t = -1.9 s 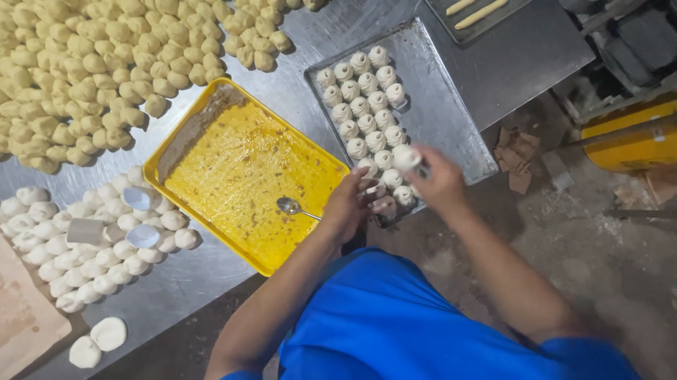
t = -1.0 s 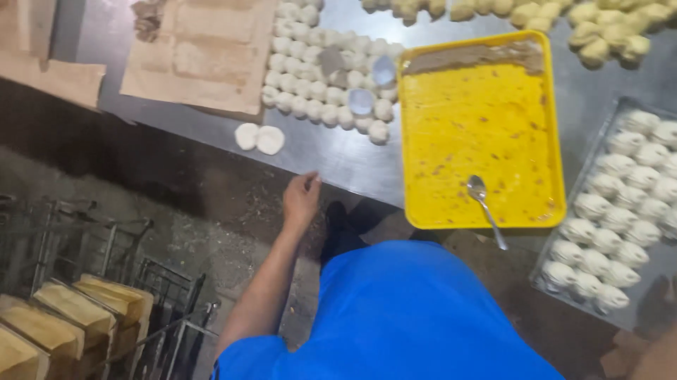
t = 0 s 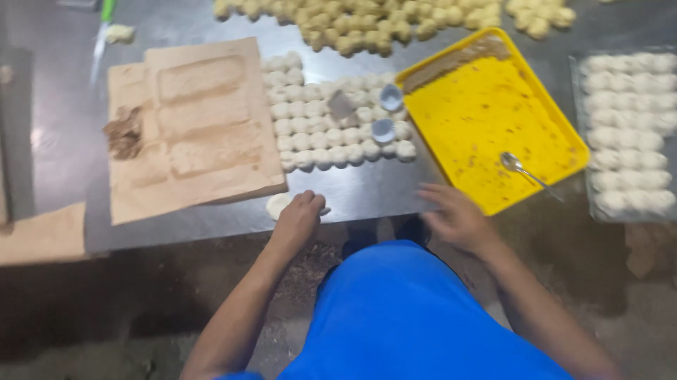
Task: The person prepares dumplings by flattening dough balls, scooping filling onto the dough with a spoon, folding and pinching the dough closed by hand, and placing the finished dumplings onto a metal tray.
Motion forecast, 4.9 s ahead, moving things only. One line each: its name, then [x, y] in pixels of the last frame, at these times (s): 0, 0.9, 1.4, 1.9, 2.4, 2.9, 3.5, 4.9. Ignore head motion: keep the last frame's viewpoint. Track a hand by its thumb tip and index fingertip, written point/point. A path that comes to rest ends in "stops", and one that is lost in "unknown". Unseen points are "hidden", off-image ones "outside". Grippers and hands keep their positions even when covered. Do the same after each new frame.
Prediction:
white dough wrapper: [322, 209] [379, 187] [372, 201] [355, 222] [355, 215] [367, 209] [350, 215] [471, 131]
metal spoon: [527, 173] [522, 159] [536, 108] [513, 53] [506, 56] [506, 58] [505, 68] [499, 115]
left hand: [318, 212]/[321, 206] [387, 174]/[388, 167] [386, 181]/[381, 176] [361, 198]/[359, 194] [363, 194]/[360, 188] [379, 192]/[368, 182] [358, 200]/[354, 193] [468, 103]/[483, 105]
right hand: [429, 218]/[426, 192] [536, 168]/[541, 163] [553, 118]/[551, 108] [538, 53]/[527, 47] [523, 68]/[524, 61] [517, 68]/[516, 62] [523, 71]/[517, 65] [544, 124]/[534, 105]

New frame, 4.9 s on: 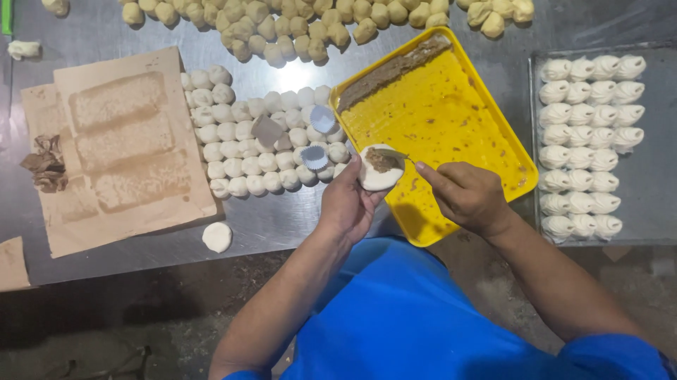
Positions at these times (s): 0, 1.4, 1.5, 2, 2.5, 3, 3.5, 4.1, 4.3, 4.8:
white dough wrapper: [380, 168] [291, 219] [289, 222] [269, 238] [325, 235] [339, 226] [344, 229] [332, 226] [319, 227] [281, 243]
metal spoon: [400, 156] [422, 193] [406, 200] [405, 186] [401, 215] [362, 239] [361, 235] [406, 200] [394, 171] [343, 104]
left hand: [353, 157]/[377, 151] [281, 223]/[287, 204] [277, 227]/[285, 208] [256, 243]/[266, 223] [301, 231]/[324, 219] [314, 218]/[342, 213] [315, 217]/[345, 212] [313, 224]/[327, 203] [303, 227]/[316, 206] [260, 244]/[275, 225]
right hand: [435, 182]/[417, 167] [435, 208]/[432, 198] [423, 210]/[421, 201] [424, 202]/[419, 190] [425, 237]/[419, 223] [402, 249]/[385, 240] [406, 242]/[385, 233] [429, 221]/[421, 205] [414, 190]/[405, 173] [362, 123]/[359, 113]

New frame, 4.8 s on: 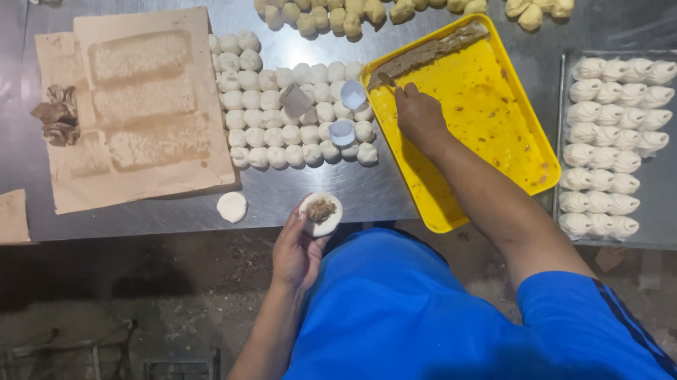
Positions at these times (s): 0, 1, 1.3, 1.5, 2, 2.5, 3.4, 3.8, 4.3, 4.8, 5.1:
white dough wrapper: [320, 213] [333, 185] [356, 179] [356, 181] [353, 190] [352, 198] [341, 245] [340, 245] [334, 246] [324, 244] [323, 237]
metal spoon: [389, 82] [405, 114] [385, 184] [378, 196] [382, 212] [479, 187] [443, 300] stops
left hand: [301, 212]/[315, 196] [312, 185]/[325, 171] [331, 172]/[351, 162] [349, 181]/[354, 165] [355, 193]/[351, 171] [353, 204]/[348, 175] [336, 250]/[345, 212] [337, 259]/[337, 227] [333, 258]/[332, 217] [324, 248]/[308, 220] [322, 237]/[299, 205]
right hand: [403, 105]/[400, 95] [428, 132]/[417, 121] [420, 196]/[400, 179] [417, 209]/[397, 190] [425, 222]/[404, 199] [485, 198]/[486, 191] [373, 264]/[362, 238] [370, 253]/[367, 238] [367, 246]/[361, 231] [351, 246]/[341, 233] [345, 243]/[325, 219]

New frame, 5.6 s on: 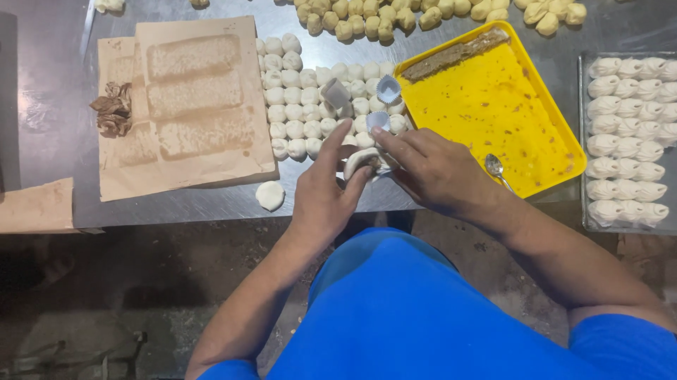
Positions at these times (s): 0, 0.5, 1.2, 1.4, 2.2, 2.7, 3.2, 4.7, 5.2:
white dough wrapper: [367, 166] [372, 160] [371, 164] [372, 165] [361, 175] [355, 176] [330, 188] [371, 187] [342, 200]
left hand: [366, 172]/[344, 122] [368, 167]/[361, 123] [363, 168]/[350, 132] [358, 174]/[350, 148] [353, 178]/[352, 166] [337, 178]/[334, 162] [314, 202]/[322, 176] [373, 191]/[355, 173] [356, 222]/[325, 189]
right hand: [392, 173]/[381, 140] [389, 167]/[380, 142] [394, 167]/[391, 156] [396, 171]/[394, 160] [380, 182]/[381, 173] [369, 179]/[367, 165] [353, 193]/[343, 161] [393, 185]/[381, 168] [365, 198]/[348, 184]

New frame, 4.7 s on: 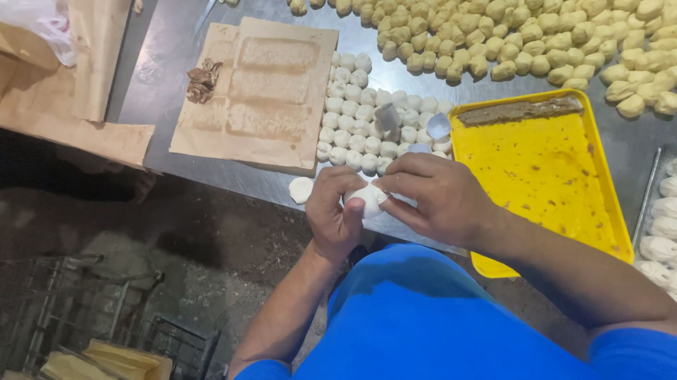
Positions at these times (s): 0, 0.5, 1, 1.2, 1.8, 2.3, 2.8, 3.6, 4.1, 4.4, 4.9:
white dough wrapper: [366, 199] [331, 201] [284, 205] [275, 209] [259, 215] [258, 214] [268, 208] [268, 201] [274, 208] [276, 206] [377, 199]
left hand: [365, 203]/[357, 184] [336, 224]/[321, 189] [296, 218]/[286, 187] [261, 230]/[262, 189] [250, 230]/[256, 196] [240, 234]/[254, 192] [256, 246]/[258, 189] [256, 249]/[248, 184] [289, 211]/[269, 192] [290, 201]/[275, 191] [362, 190]/[365, 171]
right hand: [386, 204]/[378, 185] [354, 206]/[340, 188] [308, 206]/[297, 190] [306, 210]/[293, 198] [292, 217]/[280, 204] [294, 213]/[280, 189] [298, 208]/[289, 195] [300, 201]/[293, 189] [301, 208]/[292, 196] [303, 210]/[293, 194] [402, 215]/[397, 198]

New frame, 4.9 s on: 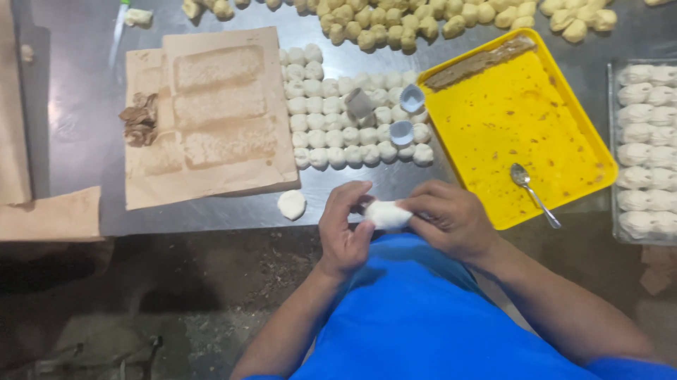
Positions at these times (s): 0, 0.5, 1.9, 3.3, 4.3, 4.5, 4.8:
white dough wrapper: [387, 214] [533, 212] [533, 215] [457, 195] [415, 203] [436, 209] [526, 220]
stack of white paper liners: [401, 132] [395, 133] [384, 124] stops
single white paper liner: hidden hidden [376, 112] [393, 185] [413, 211] [429, 218] [513, 229]
left hand: [373, 212]/[367, 190] [390, 153]/[390, 148] [374, 113]/[370, 118] [395, 202]/[385, 188] [413, 193]/[421, 190] [423, 190]/[440, 194] [521, 195]/[527, 211]
right hand: [415, 220]/[405, 206] [547, 216]/[546, 208] [547, 216]/[544, 208] [469, 199]/[464, 189] [426, 207]/[424, 197] [450, 211]/[446, 198] [540, 227]/[543, 223]

